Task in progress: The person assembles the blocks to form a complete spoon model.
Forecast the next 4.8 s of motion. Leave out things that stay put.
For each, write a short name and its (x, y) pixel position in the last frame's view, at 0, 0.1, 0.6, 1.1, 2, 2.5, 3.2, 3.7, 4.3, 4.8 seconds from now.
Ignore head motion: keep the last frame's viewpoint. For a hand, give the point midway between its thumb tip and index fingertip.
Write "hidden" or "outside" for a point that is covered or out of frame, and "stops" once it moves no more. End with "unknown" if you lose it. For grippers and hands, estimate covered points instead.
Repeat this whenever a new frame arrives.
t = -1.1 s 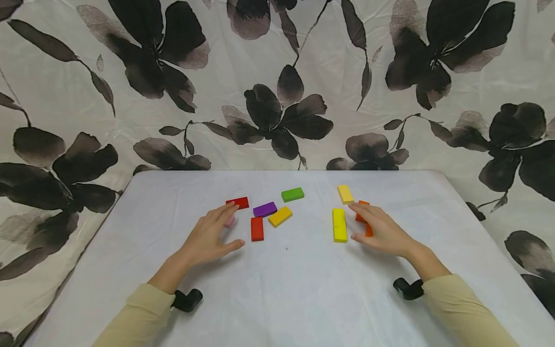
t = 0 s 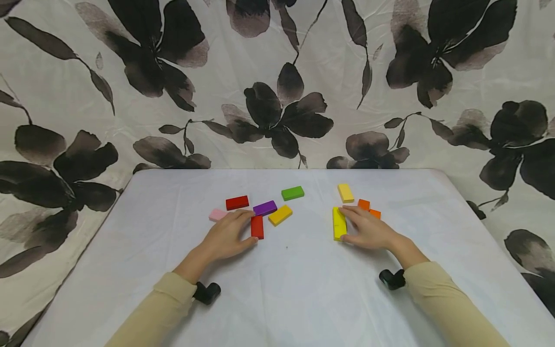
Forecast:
long bright yellow block: (339, 224) (339, 224) (339, 224) (339, 223) (326, 235) (310, 251) (300, 260) stops
right hand: (327, 222) (326, 222) (326, 223) (326, 224) (312, 235) (296, 251) (285, 259) stops

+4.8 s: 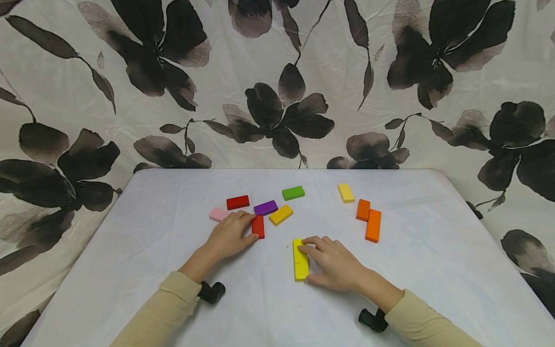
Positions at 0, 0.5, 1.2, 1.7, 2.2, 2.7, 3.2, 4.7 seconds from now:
bright red block: (258, 227) (257, 226) (258, 226) (256, 226) (256, 226) (261, 224) (277, 227) (296, 232)
left hand: (245, 225) (246, 225) (248, 225) (244, 229) (241, 228) (246, 225) (261, 227) (279, 232)

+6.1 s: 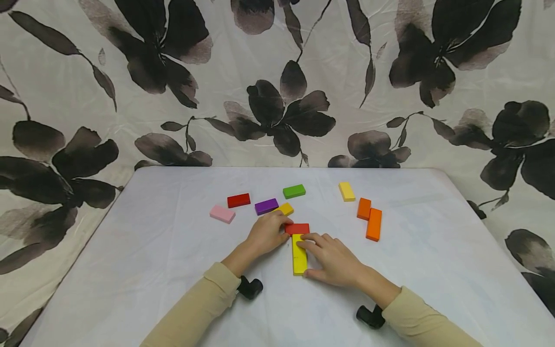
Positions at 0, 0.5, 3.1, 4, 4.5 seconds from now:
short orange block: (364, 208) (364, 208) (363, 208) (354, 210) (341, 224)
right hand: (288, 257) (297, 246) (350, 207) (340, 209) (327, 225)

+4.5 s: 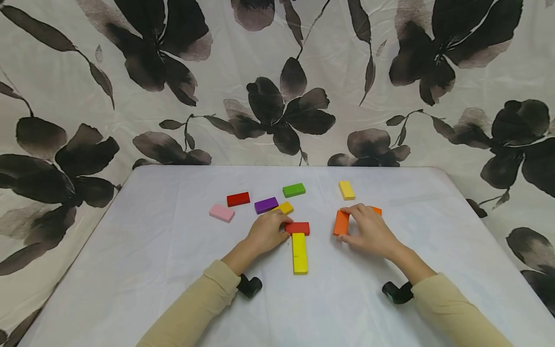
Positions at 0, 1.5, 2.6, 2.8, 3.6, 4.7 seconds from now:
short orange block: (342, 223) (309, 281) (303, 289) stops
right hand: (327, 223) (295, 279) (288, 287) stops

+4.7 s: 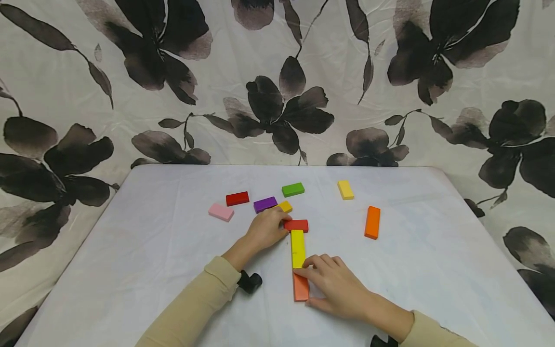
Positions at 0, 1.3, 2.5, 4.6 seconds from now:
left hand: (278, 225) (278, 224) (288, 248) (288, 248)
right hand: (288, 285) (289, 281) (310, 237) unknown

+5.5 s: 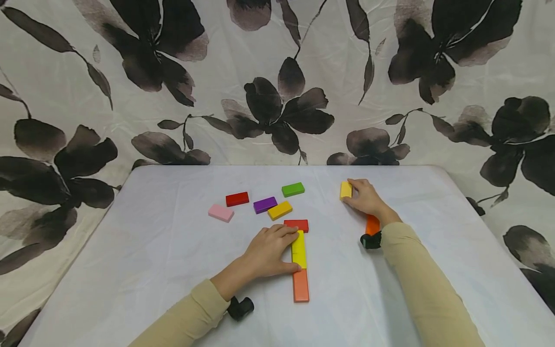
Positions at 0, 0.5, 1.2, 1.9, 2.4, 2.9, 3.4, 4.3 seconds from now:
short pale yellow block: (346, 190) (345, 191) (341, 196) (338, 210) (336, 223) (329, 243) (316, 275) (300, 314)
right hand: (333, 189) (332, 190) (328, 196) (324, 210) (322, 224) (314, 244) (301, 274) (286, 311)

